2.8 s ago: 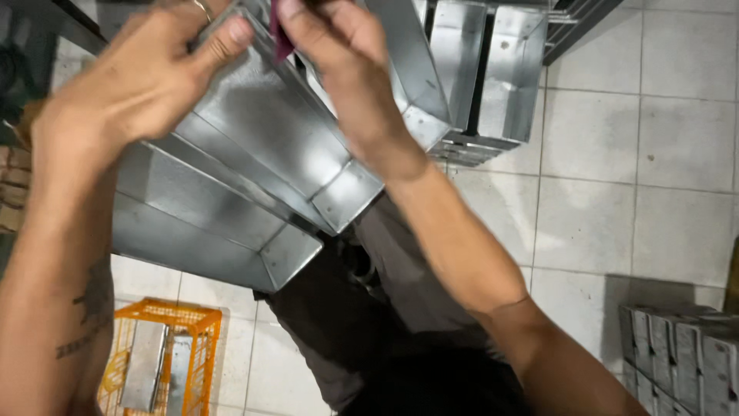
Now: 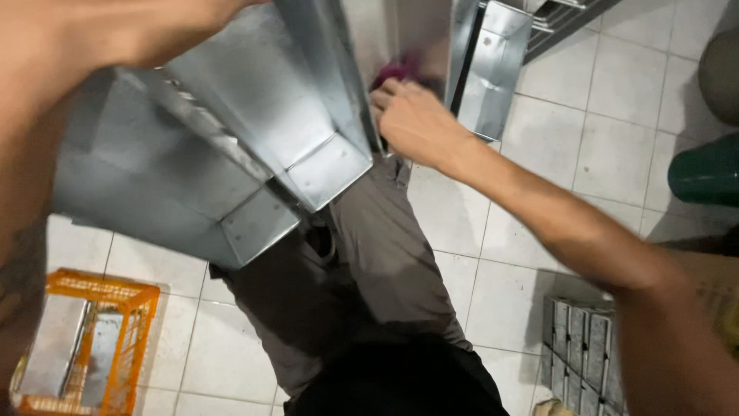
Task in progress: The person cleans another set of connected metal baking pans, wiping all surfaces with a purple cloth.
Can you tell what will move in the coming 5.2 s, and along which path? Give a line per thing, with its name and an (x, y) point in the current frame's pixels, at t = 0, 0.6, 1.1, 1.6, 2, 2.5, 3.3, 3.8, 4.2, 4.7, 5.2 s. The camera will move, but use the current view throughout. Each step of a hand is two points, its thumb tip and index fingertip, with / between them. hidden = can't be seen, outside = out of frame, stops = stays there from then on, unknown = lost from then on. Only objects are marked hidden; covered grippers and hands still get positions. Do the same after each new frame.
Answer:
set of three connected metal loaf pans: hidden hidden (214, 34) (201, 28) (178, 91) (240, 120) (197, 123) (184, 171) (234, 169) (239, 206) (300, 235)
purple cloth: (395, 75) (393, 108) (356, 48) (336, 100) (318, 28) (289, 97) (261, 148) (269, 192) (273, 220) (356, 261) (322, 177)
right hand: (388, 124)/(379, 116) (403, 147)/(389, 138) (387, 47)/(382, 51) (361, 76)/(352, 60) (342, 64)/(328, 53) (274, 125)/(275, 137) (226, 100)/(235, 97) (216, 164)/(237, 128) (261, 234)/(268, 209) (358, 243)/(354, 227) (341, 159)/(330, 149)

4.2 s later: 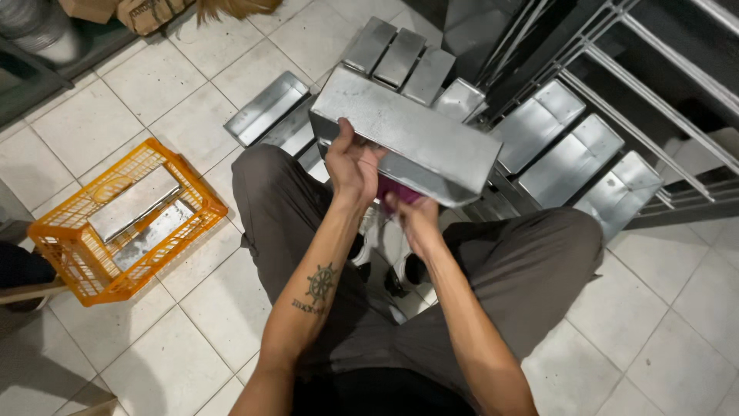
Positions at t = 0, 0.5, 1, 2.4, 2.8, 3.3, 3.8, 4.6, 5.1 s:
set of three connected metal loaf pans: (404, 139) (389, 164) (401, 220) (374, 212) (378, 210) (379, 213) (379, 203) (376, 183) (378, 171)
purple cloth: (398, 192) (448, 254) (460, 181) (368, 163) (376, 158) (380, 188) (394, 196) (390, 194) (382, 150)
left hand: (340, 124)/(360, 118) (349, 132)/(378, 137) (383, 176)/(398, 191) (355, 172)/(368, 180) (362, 178)/(376, 187) (362, 188)/(376, 195) (365, 181)/(375, 191) (362, 172)/(371, 179) (366, 191)/(366, 184)
right hand: (385, 195)/(397, 183) (460, 241)/(461, 229) (484, 175)/(482, 163) (368, 191)/(363, 172) (380, 175)/(377, 173) (377, 183)/(380, 185) (390, 187)/(394, 191) (388, 205)/(390, 193) (384, 175)/(381, 159)

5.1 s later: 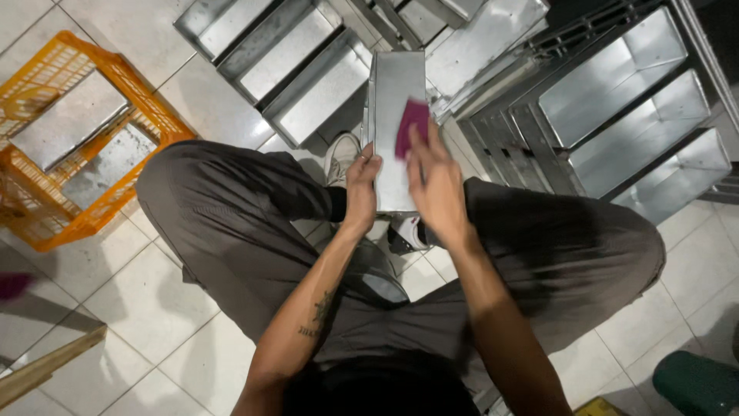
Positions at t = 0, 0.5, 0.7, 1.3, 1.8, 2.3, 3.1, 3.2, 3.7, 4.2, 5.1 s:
set of three connected metal loaf pans: (397, 136) (400, 140) (396, 138) (402, 118) (399, 123) (363, 142) (358, 145) (358, 148) (367, 158) (379, 193) (425, 112)
purple cloth: (412, 127) (396, 75) (392, 116) (414, 157) (406, 156) (377, 125) (363, 147) (366, 165) (388, 156) (426, 142) (432, 171)
left hand: (379, 165)/(378, 148) (371, 163)/(385, 142) (352, 165)/(367, 140) (389, 175)/(399, 194) (377, 175)/(385, 199) (350, 190)/(350, 163) (334, 147)/(313, 147) (333, 152)/(309, 150) (349, 161)/(324, 156) (365, 221)/(342, 206) (381, 155)/(387, 170)
right hand: (411, 166)/(409, 139) (385, 109)/(380, 83) (386, 144)/(374, 120) (411, 181)/(414, 157) (402, 178)/(393, 157) (382, 143)/(383, 111) (359, 161)/(371, 135) (361, 176)/(373, 151) (385, 143)/(379, 157) (431, 134)/(409, 138) (420, 174)/(427, 197)

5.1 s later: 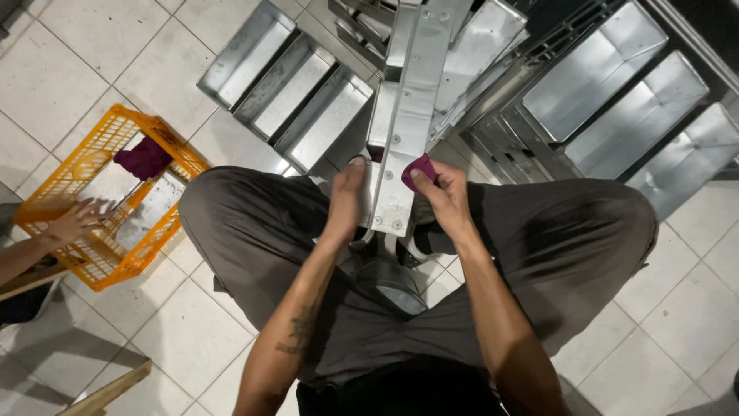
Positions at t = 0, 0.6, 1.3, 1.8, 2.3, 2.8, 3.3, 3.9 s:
set of three connected metal loaf pans: (406, 121) (395, 124) (429, 144) (432, 156) (414, 159) (410, 179) (401, 190) (405, 185)
purple cloth: (418, 172) (374, 197) (421, 202) (457, 129) (444, 127) (442, 138) (421, 157) (381, 190)
left hand: (371, 164)/(381, 179) (363, 164)/(370, 174) (382, 194)/(391, 221) (398, 204)/(400, 224) (392, 211)/(398, 229) (383, 197)/(379, 206) (371, 156)/(389, 152) (363, 164)/(394, 164)
right hand: (407, 177)/(416, 197) (386, 202)/(382, 200) (417, 178)/(411, 168) (457, 126)/(461, 118) (444, 126)/(445, 122) (441, 139)/(440, 134) (428, 180)/(432, 165) (387, 220)/(386, 208)

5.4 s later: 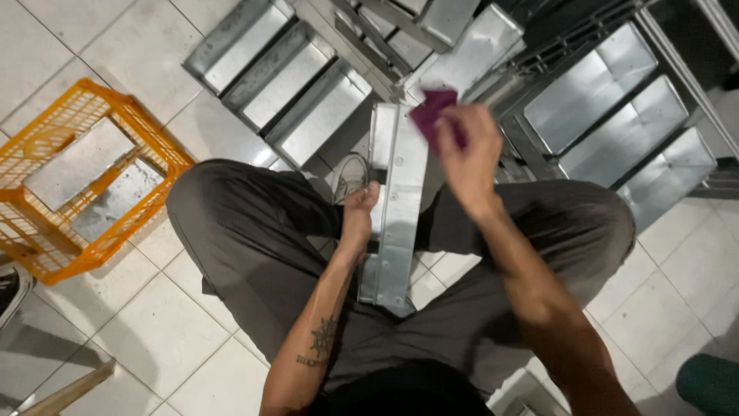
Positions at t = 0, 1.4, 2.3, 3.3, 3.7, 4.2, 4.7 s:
set of three connected metal loaf pans: (394, 206) (392, 216) (390, 213) (416, 212) (413, 153) (403, 154) (398, 178)
purple cloth: (436, 118) (414, 136) (408, 174) (459, 115) (450, 147) (391, 168) (400, 135)
left hand: (377, 188)/(378, 210) (389, 135)/(397, 150) (384, 137)/(388, 148) (403, 153)/(402, 139) (390, 188)/(396, 188) (369, 220)/(370, 204) (375, 230)/(371, 250)
right hand: (435, 134)/(435, 126) (413, 163)/(414, 162) (410, 194)/(409, 189) (475, 127)/(471, 121) (463, 155)/(467, 147) (419, 183)/(404, 180) (424, 161)/(402, 140)

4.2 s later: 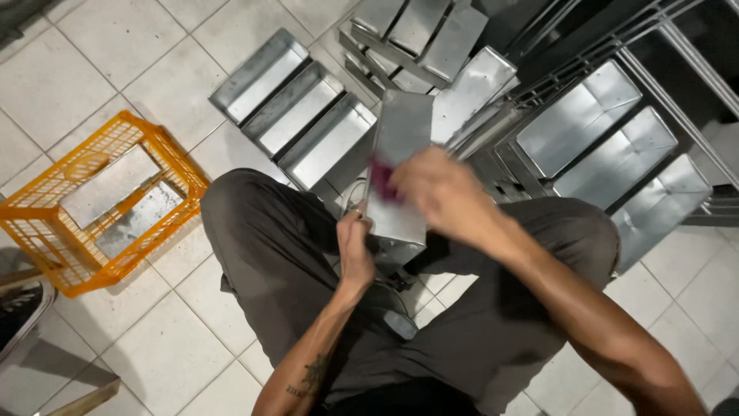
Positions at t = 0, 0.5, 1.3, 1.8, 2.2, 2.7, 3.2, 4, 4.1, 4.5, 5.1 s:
set of three connected metal loaf pans: (400, 173) (394, 194) (412, 233) (404, 229) (408, 221) (405, 219) (407, 220) (409, 213) stops
purple cloth: (385, 180) (392, 152) (442, 118) (486, 166) (429, 192) (430, 180) (430, 183) (463, 214) (442, 214) (447, 173) (415, 208)
left hand: (367, 234)/(369, 220) (372, 242)/(368, 261) (376, 280)/(367, 297) (368, 272)/(361, 289) (374, 272)/(370, 286) (372, 270)/(375, 280) (372, 273)/(374, 283) (369, 265)/(371, 279) (369, 266)/(363, 283) (368, 264)/(367, 280) (369, 267)/(369, 279)
right hand: (409, 194)/(396, 191) (414, 174)/(394, 156) (419, 167)/(407, 179) (537, 123)/(533, 111) (448, 150)/(459, 106) (456, 167)/(459, 134) (445, 156)/(462, 138) (480, 197)/(483, 164) (467, 175)/(463, 150) (475, 160)/(463, 124) (471, 184)/(469, 142)

